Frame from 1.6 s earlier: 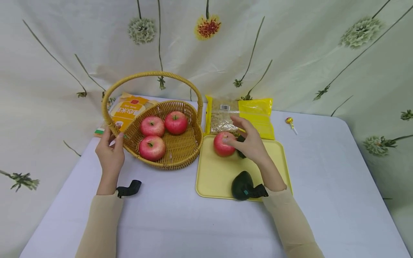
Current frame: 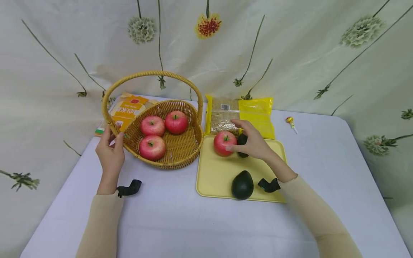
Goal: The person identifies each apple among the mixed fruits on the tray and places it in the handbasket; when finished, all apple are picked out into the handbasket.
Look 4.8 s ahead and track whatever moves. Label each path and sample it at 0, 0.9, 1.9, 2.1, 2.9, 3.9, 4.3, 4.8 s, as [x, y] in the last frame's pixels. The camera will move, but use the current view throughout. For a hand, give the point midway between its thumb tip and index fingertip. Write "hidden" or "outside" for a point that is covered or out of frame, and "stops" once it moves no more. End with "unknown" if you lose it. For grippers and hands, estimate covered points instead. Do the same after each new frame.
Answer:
red apple: [225, 144] [225, 144] [225, 143] [225, 143] [226, 142] [201, 128] [186, 126] [179, 132]
right hand: [221, 134] [217, 138] [215, 143] [215, 142] [216, 140] [191, 127] [176, 125] [168, 129]

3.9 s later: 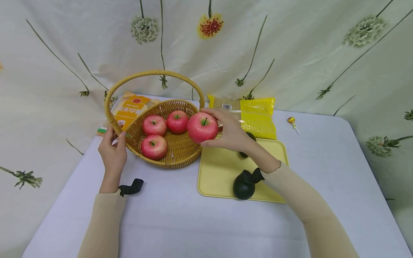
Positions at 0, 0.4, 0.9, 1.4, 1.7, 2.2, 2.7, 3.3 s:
red apple: [203, 128] [188, 126] [181, 131] [176, 137] [176, 138] [177, 140] stops
right hand: [193, 127] [178, 124] [170, 129] [167, 136] [167, 136] [168, 139] stops

